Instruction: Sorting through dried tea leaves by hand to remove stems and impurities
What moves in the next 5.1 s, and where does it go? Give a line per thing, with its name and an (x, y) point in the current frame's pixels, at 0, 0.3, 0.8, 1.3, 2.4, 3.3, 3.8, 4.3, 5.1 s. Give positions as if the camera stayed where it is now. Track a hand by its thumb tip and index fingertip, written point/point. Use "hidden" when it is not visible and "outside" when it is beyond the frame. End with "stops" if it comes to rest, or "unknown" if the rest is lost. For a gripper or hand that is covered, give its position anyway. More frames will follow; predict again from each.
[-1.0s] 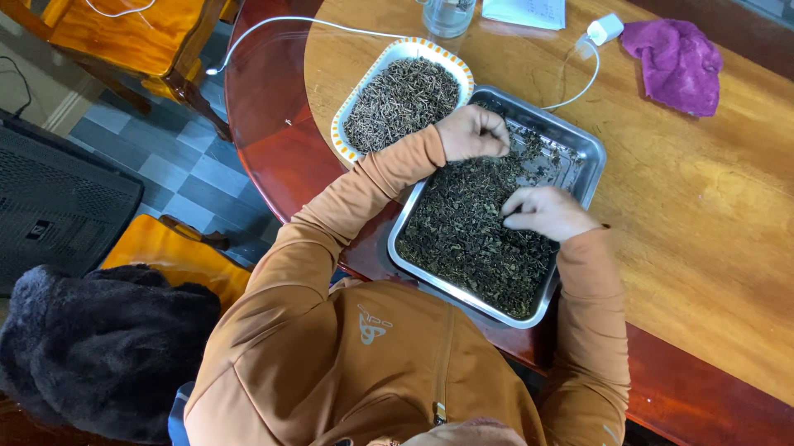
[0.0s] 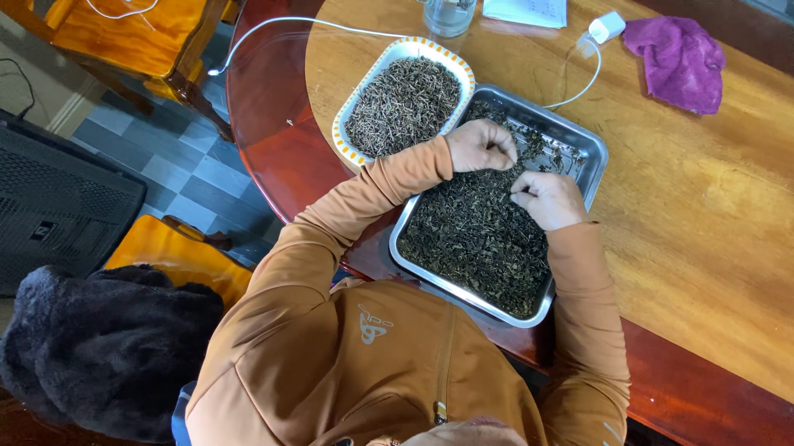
left hand: (515, 168)/(520, 162) (509, 201)/(515, 191) (505, 198)/(506, 195) (521, 159)/(516, 167) (519, 134)/(521, 131) (478, 184)/(488, 172) (500, 174)/(511, 168) (501, 185)/(508, 180) (521, 150)/(528, 150)
right hand: (513, 196)/(512, 187) (528, 183)/(530, 178) (544, 169)/(547, 173) (529, 185)/(527, 172) (527, 175)/(519, 175) (511, 202)/(504, 186) (528, 185)/(526, 177) (534, 182)/(532, 174) (511, 183)/(509, 174)

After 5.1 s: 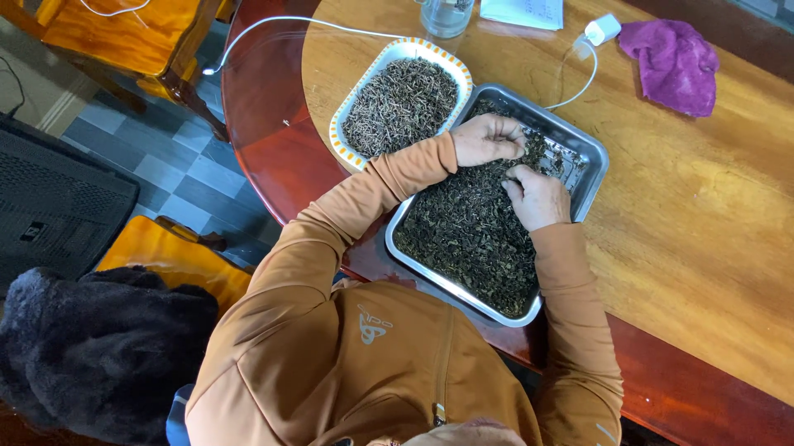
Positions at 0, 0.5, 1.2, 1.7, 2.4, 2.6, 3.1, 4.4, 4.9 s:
left hand: (521, 151)/(527, 151) (522, 138)/(523, 141) (482, 248)/(486, 249) (488, 179)/(497, 176) (512, 175)/(527, 171) (509, 180)/(516, 178) (530, 162)/(534, 158) (523, 119)/(517, 123) (522, 124)/(516, 129)
right hand: (510, 184)/(508, 175) (539, 165)/(537, 174) (503, 232)/(498, 234) (525, 197)/(519, 183) (542, 178)/(538, 169) (541, 179)/(537, 171) (546, 189)/(542, 180) (505, 185)/(498, 177) (516, 181)/(515, 180)

